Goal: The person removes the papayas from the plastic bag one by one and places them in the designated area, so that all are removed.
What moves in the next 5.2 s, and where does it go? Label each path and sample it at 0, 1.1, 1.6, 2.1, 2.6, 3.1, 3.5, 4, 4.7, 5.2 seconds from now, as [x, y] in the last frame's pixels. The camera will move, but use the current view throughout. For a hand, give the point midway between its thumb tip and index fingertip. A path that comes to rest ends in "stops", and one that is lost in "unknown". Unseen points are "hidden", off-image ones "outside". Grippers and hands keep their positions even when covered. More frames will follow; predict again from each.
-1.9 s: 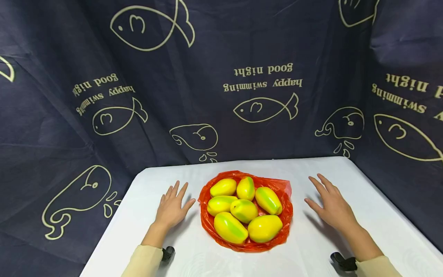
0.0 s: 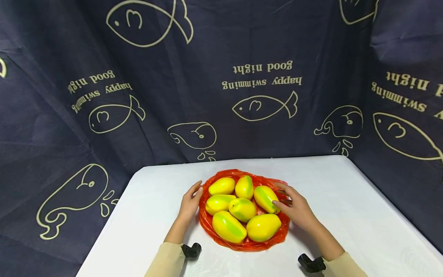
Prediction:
yellow-green papaya: [267, 199] [267, 198] [268, 194] [275, 185] [291, 177] [296, 179] [299, 180] [300, 181] [298, 181] [296, 182]
right hand: [275, 194] [268, 197] [271, 193] [279, 184] [296, 176] [301, 179] [304, 179] [306, 181] [304, 181] [302, 181]

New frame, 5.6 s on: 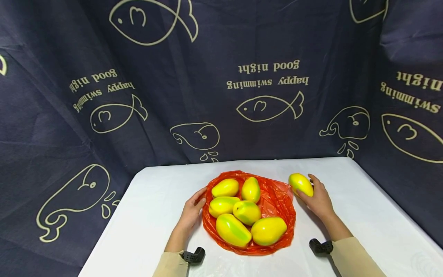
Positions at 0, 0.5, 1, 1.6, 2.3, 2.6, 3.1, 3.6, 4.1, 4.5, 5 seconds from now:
yellow-green papaya: [246, 212] [246, 212] [246, 212] [246, 212] [246, 212] [247, 212] [247, 212] [248, 204] [265, 187] [284, 176] [306, 172]
right hand: [306, 184] [305, 182] [289, 177] [262, 194] [247, 209] [245, 211] [246, 210] [248, 201] [266, 183] [286, 172] [308, 168]

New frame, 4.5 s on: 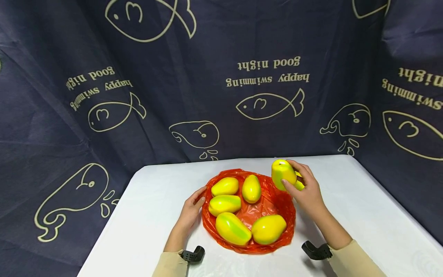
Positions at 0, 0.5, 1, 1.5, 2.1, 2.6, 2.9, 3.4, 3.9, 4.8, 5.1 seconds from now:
yellow-green papaya: [284, 175] [306, 170] [322, 171] [326, 178] [323, 182] [320, 182] stops
right hand: [286, 171] [309, 167] [326, 167] [331, 172] [327, 175] [325, 176] [325, 177] [327, 170] [304, 171] [268, 208] [265, 218]

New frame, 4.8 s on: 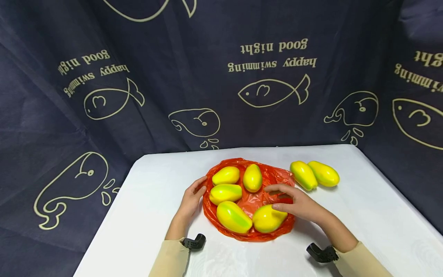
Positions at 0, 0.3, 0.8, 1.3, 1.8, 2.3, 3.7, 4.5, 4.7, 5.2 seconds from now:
plump yellow papaya: [269, 219] [269, 219] [269, 218] [270, 218] [275, 208] [290, 185] [354, 171] [353, 178] stops
right hand: [270, 199] [267, 209] [267, 217] [267, 217] [273, 206] [289, 182] [360, 167] [360, 176] stops

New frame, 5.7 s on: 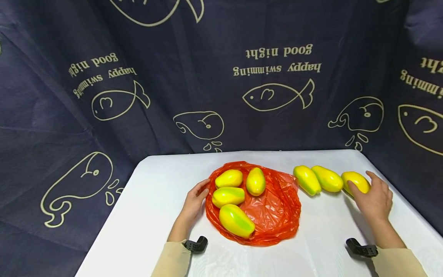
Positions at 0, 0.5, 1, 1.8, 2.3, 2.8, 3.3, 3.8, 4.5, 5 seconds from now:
green-striped yellow papaya: [237, 221] [237, 221] [237, 221] [237, 221] [237, 221] [237, 221] [237, 220] [237, 220] [244, 214] [259, 205]
right hand: [363, 178] [340, 168] [313, 171] [275, 186] [253, 204] [241, 217] [238, 219] [238, 220] [249, 212] [265, 205]

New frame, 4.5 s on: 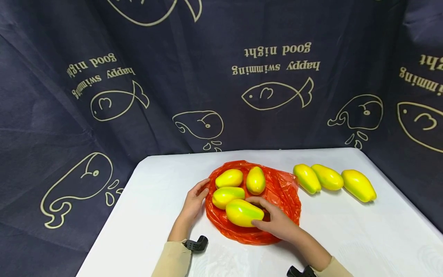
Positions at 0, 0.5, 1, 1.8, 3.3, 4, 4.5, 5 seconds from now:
green-striped yellow papaya: [244, 213] [259, 204] [283, 194] [322, 192] [337, 200] [338, 209] [333, 205] [333, 205]
right hand: [248, 211] [265, 204] [291, 193] [332, 191] [348, 197] [346, 196] [344, 192] [324, 188]

